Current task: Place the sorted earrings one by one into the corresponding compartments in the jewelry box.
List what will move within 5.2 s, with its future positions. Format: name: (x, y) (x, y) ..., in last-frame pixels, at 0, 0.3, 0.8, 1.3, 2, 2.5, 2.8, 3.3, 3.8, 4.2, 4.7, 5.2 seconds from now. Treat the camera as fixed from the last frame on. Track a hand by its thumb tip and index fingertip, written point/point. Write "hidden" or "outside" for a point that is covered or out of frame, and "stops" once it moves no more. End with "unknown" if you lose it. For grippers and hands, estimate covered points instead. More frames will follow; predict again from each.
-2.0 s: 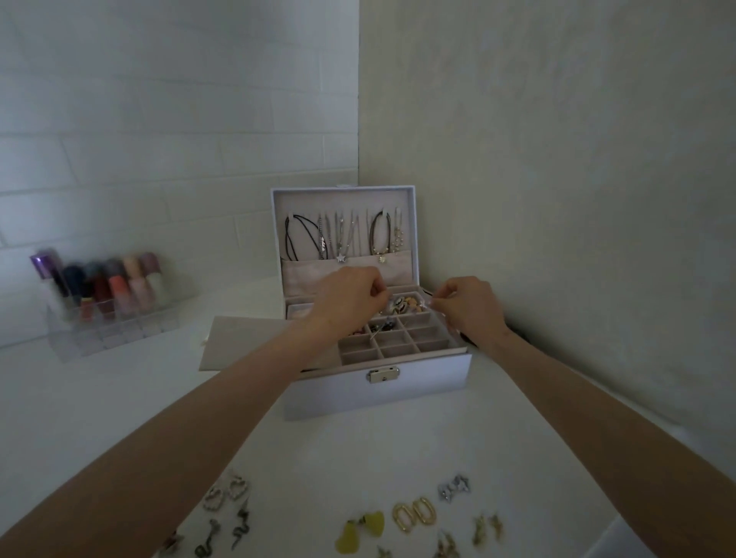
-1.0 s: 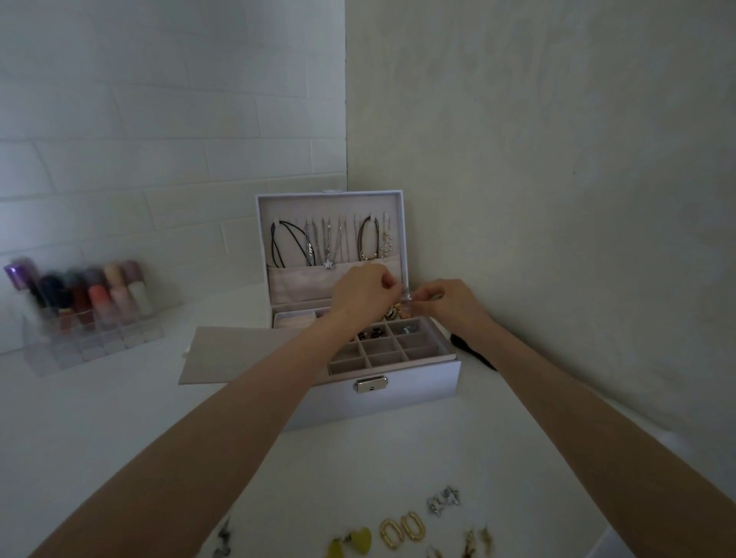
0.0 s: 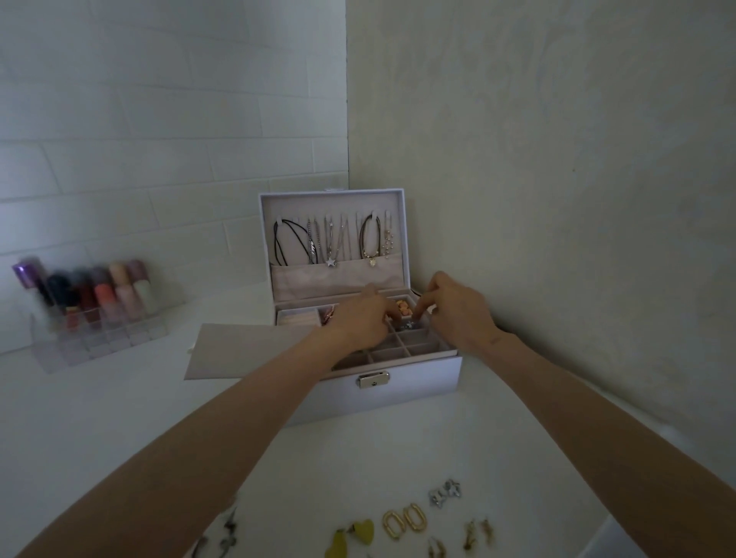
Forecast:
silver heart earring: (202, 511) (202, 511) (202, 511) (202, 508) (274, 401) (341, 348) (341, 343) (335, 336) (339, 350) stops
silver heart earring: (225, 499) (225, 499) (225, 499) (226, 498) (310, 385) (355, 340) (353, 347) stops
left hand: (383, 318)/(401, 314) (372, 321)/(379, 316) (284, 399)/(272, 396) (220, 465)/(215, 454) (289, 379)/(277, 376) (345, 331)/(335, 327) (346, 330)/(341, 325) (335, 330)/(333, 323) (342, 343)/(340, 337) (342, 335)/(343, 331) (333, 324)/(340, 321) (300, 354)/(307, 341)
right hand: (431, 311)/(416, 314) (406, 308)/(396, 311) (278, 417)/(273, 415) (209, 487)/(214, 471) (308, 371)/(312, 366) (359, 332)/(362, 326) (350, 343)/(351, 333) (351, 343)/(346, 342) (355, 333)/(358, 328) (362, 333)/(358, 332) (367, 336)/(349, 335) (340, 355)/(331, 355)

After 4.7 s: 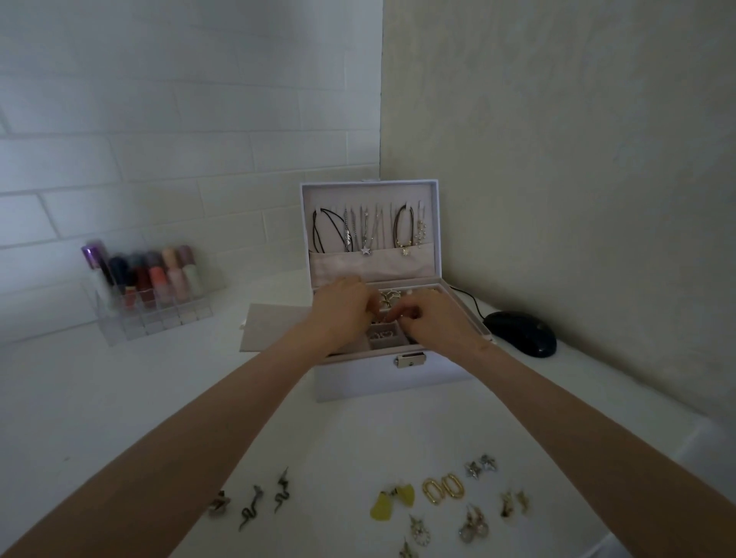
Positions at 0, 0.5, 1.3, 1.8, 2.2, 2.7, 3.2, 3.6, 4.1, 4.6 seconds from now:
dark snake earring: (251, 507) (251, 507) (251, 507) (248, 504) (322, 408) (389, 322) (414, 314) (413, 319) (414, 318) (414, 328)
dark snake earring: (282, 490) (282, 490) (283, 491) (295, 479) (345, 405) (414, 317) (424, 313) (419, 320) (420, 321) (421, 328)
left hand: (371, 307)/(377, 306) (344, 332)/(350, 320) (279, 489)/(272, 464) (266, 498)/(261, 476) (331, 402)/(329, 394) (385, 325)/(387, 320) (409, 315)/(417, 310) (408, 315)/(414, 311) (411, 316)/(414, 308) (413, 306)/(412, 301)
right hand: (402, 320)/(385, 319) (379, 336)/(371, 335) (280, 481)/(278, 462) (294, 459)/(295, 448) (344, 394)/(345, 387) (418, 314)/(423, 309) (425, 308)/(433, 304) (416, 320)/(424, 318) (421, 319)/(424, 323) (421, 310)/(414, 308)

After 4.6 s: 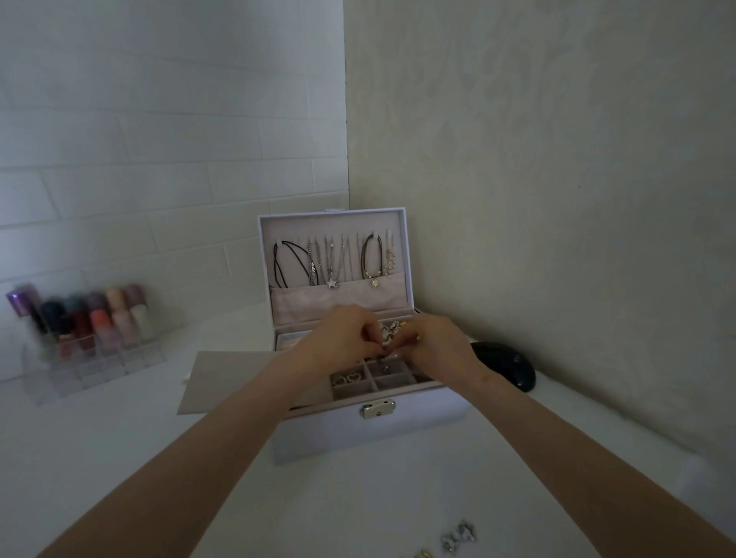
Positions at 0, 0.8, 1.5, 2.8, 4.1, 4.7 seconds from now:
white jewelry box: (351, 327) (351, 327) (350, 328) (294, 331) stops
beige tray cover: (244, 380) (244, 380) (245, 384) (157, 391) stops
gold ball stud earring: hidden hidden hidden hidden (193, 470) (329, 379)
gold ball stud earring: hidden hidden hidden (171, 498) (214, 461) (347, 360)
left hand: (381, 346)/(380, 339) (379, 348)/(377, 345) (372, 408)/(359, 386) (258, 411)/(233, 409) (209, 467)/(207, 455) (327, 379)/(322, 373)
right hand: (390, 348)/(384, 346) (411, 335)/(402, 335) (433, 337)/(445, 350) (308, 365)/(299, 362) (218, 459)/(221, 450) (346, 359)/(349, 354)

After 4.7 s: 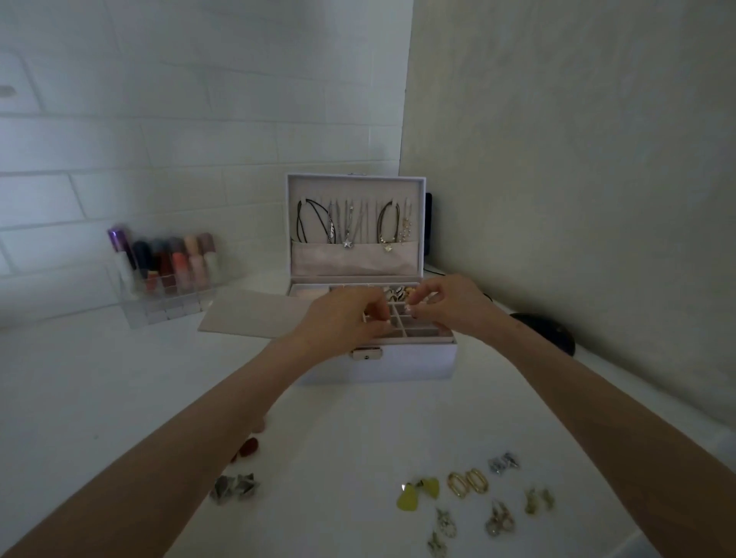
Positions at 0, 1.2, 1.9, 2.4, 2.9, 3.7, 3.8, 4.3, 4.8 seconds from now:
gold ball stud earring: (393, 324) (412, 321) (411, 324) (410, 325) (410, 325) hidden hidden hidden hidden
gold ball stud earring: (409, 311) (422, 322) (422, 322) (422, 322) (422, 322) hidden hidden hidden hidden
pink drop earring: (240, 425) (240, 425) (240, 425) (240, 425) (262, 408) (348, 318) (347, 317) (344, 324) (344, 317)
pink drop earring: (259, 425) (259, 425) (259, 425) (259, 425) (273, 407) (357, 326) (355, 332) (356, 334) (355, 325)
left hand: (391, 325)/(386, 319) (417, 304)/(404, 306) (334, 350)/(322, 349) (257, 416)/(256, 401) (267, 408)/(263, 404) (345, 312)/(348, 310) (342, 313)/(348, 310) (342, 317)/(346, 316) (345, 310)/(342, 310)
right hand: (406, 310)/(409, 306) (426, 312)/(427, 311) (375, 349)/(365, 351) (257, 405)/(261, 394) (273, 402)/(276, 397) (355, 330)/(358, 323) (353, 335)/(352, 329) (351, 334)/(352, 327) (352, 326)/(353, 321)

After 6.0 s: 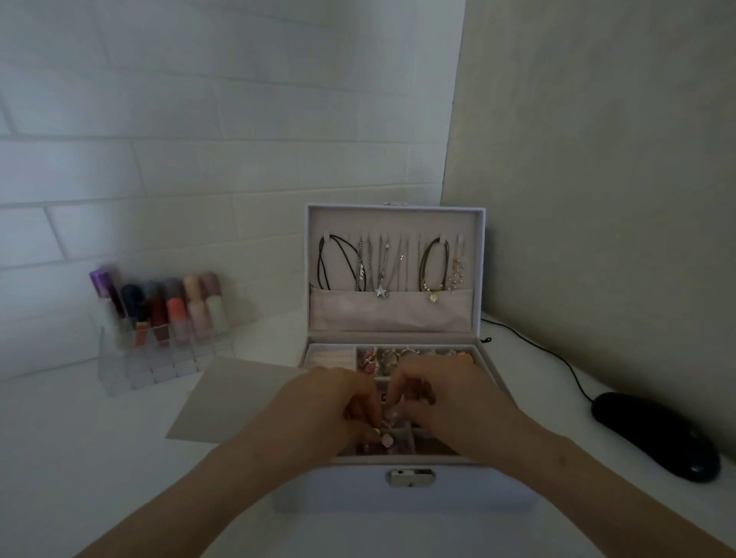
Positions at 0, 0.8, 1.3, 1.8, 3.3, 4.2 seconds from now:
dark red earring: hidden hidden hidden hidden (397, 455) (427, 441)
dark red earring: hidden hidden hidden hidden (416, 488) (447, 442)
left hand: (381, 426)/(383, 417) (389, 423)/(380, 417) (376, 405)/(378, 398) (365, 430)/(352, 433) (412, 455)/(401, 443) (429, 414)/(432, 411)
right hand: (387, 409)/(383, 403) (401, 407)/(408, 406) (398, 413)/(408, 413) (374, 441)/(367, 444) (411, 488)/(421, 487) (443, 442)/(451, 436)

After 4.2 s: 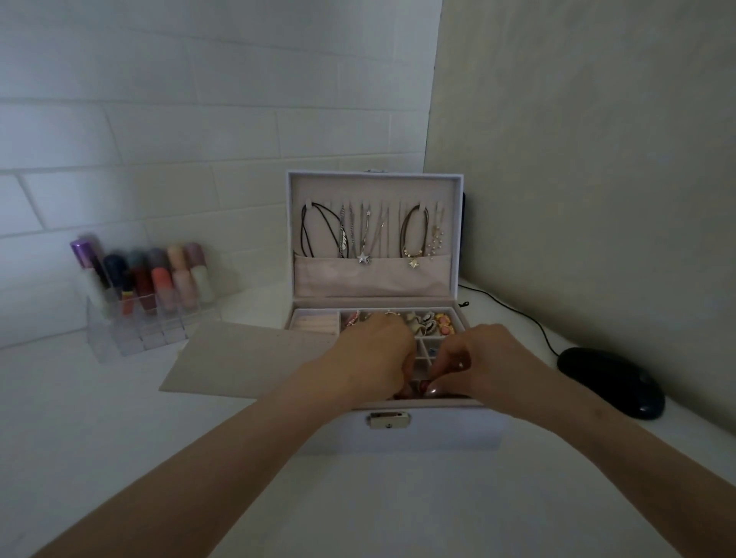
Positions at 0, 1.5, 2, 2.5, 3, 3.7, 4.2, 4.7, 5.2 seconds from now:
silver geometric earring: outside outside outside (361, 389) (453, 381) (449, 388) stops
silver geometric earring: outside outside outside outside (432, 460) (493, 364) (481, 385) (478, 391) (478, 391)
left hand: (407, 367)/(410, 365) outside/(238, 546) outside (371, 383)/(361, 383) (457, 376)/(459, 374) (454, 362)/(454, 366) (440, 339)/(438, 335) (437, 340)/(436, 342) (439, 343)/(438, 345)
right hand: (419, 390)/(426, 384) (298, 504)/(299, 497) outside outside/(296, 543) (420, 454)/(433, 450) (487, 361)/(498, 362) (471, 373)/(459, 375) (469, 373)/(468, 364) (470, 358)/(457, 348)

